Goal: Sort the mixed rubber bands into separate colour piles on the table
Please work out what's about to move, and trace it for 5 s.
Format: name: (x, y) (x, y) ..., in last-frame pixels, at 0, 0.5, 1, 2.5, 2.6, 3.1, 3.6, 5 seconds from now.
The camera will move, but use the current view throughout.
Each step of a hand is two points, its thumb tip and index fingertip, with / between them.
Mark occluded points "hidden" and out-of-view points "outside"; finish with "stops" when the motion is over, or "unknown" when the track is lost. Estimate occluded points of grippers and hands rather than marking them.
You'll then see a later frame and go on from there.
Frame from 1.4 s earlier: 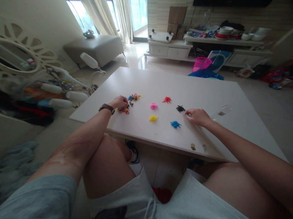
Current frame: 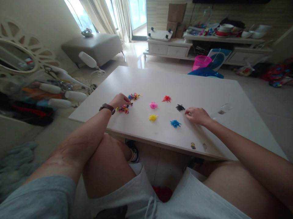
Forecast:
black rubber band: hidden hidden (129, 101) (175, 108) (181, 108) (182, 109) hidden hidden
pink rubber band: hidden hidden hidden (169, 112) (167, 112) (162, 109) (158, 109) (152, 107)
left hand: (131, 105)/(129, 104) (132, 106)/(130, 105) (130, 103)/(129, 102) (170, 114)/(168, 113) (168, 113)/(167, 112) (163, 110)/(163, 110) (159, 110)/(159, 110) (151, 109)/(150, 108)
right hand: (187, 115)/(187, 115) (187, 115)/(186, 115) (187, 115)/(186, 116) (179, 115)/(173, 108) (182, 112)/(178, 105) (184, 114)/(180, 108) stops

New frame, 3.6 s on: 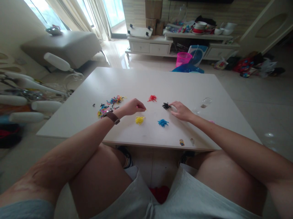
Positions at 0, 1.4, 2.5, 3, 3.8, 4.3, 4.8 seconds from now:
pink rubber band: (145, 110) (138, 108) hidden hidden hidden hidden hidden
left hand: (145, 111)/(145, 111) (138, 111)/(136, 110) (123, 100)/(122, 98) (118, 109)/(118, 107) (117, 111)/(115, 108) (114, 107)/(114, 105) (111, 108)/(109, 104)

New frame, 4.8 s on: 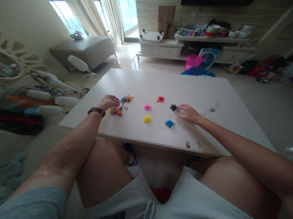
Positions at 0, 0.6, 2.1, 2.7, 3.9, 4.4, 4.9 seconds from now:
black rubber band: hidden hidden (152, 100) (156, 99) (169, 117) (172, 116) (178, 108)
right hand: (179, 114)/(176, 112) (179, 114)/(176, 112) (179, 114)/(175, 112) (181, 116)/(177, 113) (172, 120)/(168, 119) (173, 117)/(172, 119) (179, 109)/(178, 111)

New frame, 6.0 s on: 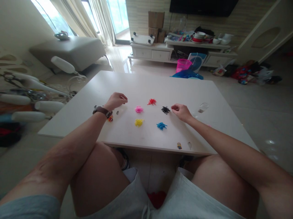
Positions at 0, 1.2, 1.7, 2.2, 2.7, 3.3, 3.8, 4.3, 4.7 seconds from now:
black rubber band: (118, 113) (118, 113) (118, 113) (118, 113) (118, 111) (120, 110) (121, 110) (132, 111) (153, 119)
left hand: (129, 103)/(128, 102) (115, 111)/(114, 109) (118, 111)/(117, 109) (121, 114)/(119, 112) (120, 110)/(119, 110) (122, 110)/(120, 110) (123, 111)/(121, 109) (133, 112)/(132, 111) (153, 121)/(152, 120)
right hand: (173, 110)/(170, 109) (171, 117)/(169, 117) (171, 117)/(169, 118) (171, 117)/(169, 118) (171, 118)/(169, 118) (171, 118)/(169, 118) (171, 118)/(169, 118) (167, 117)/(165, 118) (157, 127)/(153, 125)

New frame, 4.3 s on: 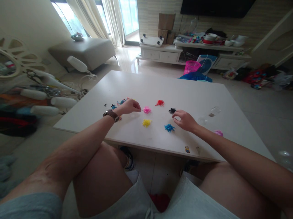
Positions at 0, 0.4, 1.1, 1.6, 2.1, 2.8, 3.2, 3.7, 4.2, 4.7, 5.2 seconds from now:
black rubber band: (141, 111) (161, 121) (175, 113) (174, 111) hidden hidden hidden hidden hidden hidden hidden
black rubber band: hidden hidden hidden hidden hidden hidden hidden (125, 103) (150, 110) (165, 116) (169, 118)
left hand: (141, 112)/(140, 111) (160, 122)/(160, 121) (155, 110)/(153, 111) (127, 99)/(125, 101) (123, 108)/(122, 107) (125, 106)/(125, 106) (127, 108)/(126, 107) (128, 105)/(126, 103) (150, 112)/(148, 111) (167, 121)/(164, 119) (168, 120)/(165, 119)
right hand: (174, 119)/(172, 119) (164, 128)/(160, 126) (176, 117)/(173, 114) (177, 118)/(173, 113) (178, 117)/(175, 116) (178, 117)/(175, 115) (177, 117)/(175, 116) (177, 117)/(174, 116) (169, 122)/(164, 118) (168, 119)/(165, 119) (172, 119)/(171, 121)

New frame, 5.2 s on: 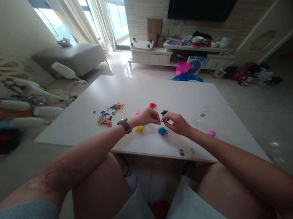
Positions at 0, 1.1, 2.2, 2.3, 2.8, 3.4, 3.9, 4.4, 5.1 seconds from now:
black rubber band: (162, 121) (172, 114) hidden hidden hidden hidden hidden hidden hidden
blue rubber band: hidden hidden hidden hidden hidden hidden hidden (115, 108) (144, 115)
left hand: (161, 124)/(158, 122) (138, 112)/(137, 112) (113, 112)/(112, 111) (115, 113)/(113, 112) (116, 112)/(116, 112) (117, 111)/(116, 111) (117, 112)/(117, 111) (116, 108)/(114, 109) (141, 115)/(141, 116)
right hand: (165, 122)/(164, 124) (173, 116)/(174, 117) (171, 120)/(169, 121) (172, 120)/(169, 121) (172, 120)/(169, 120) (172, 120)/(169, 120) (171, 120)/(169, 120) (172, 120)/(170, 121) (165, 124)/(160, 122)

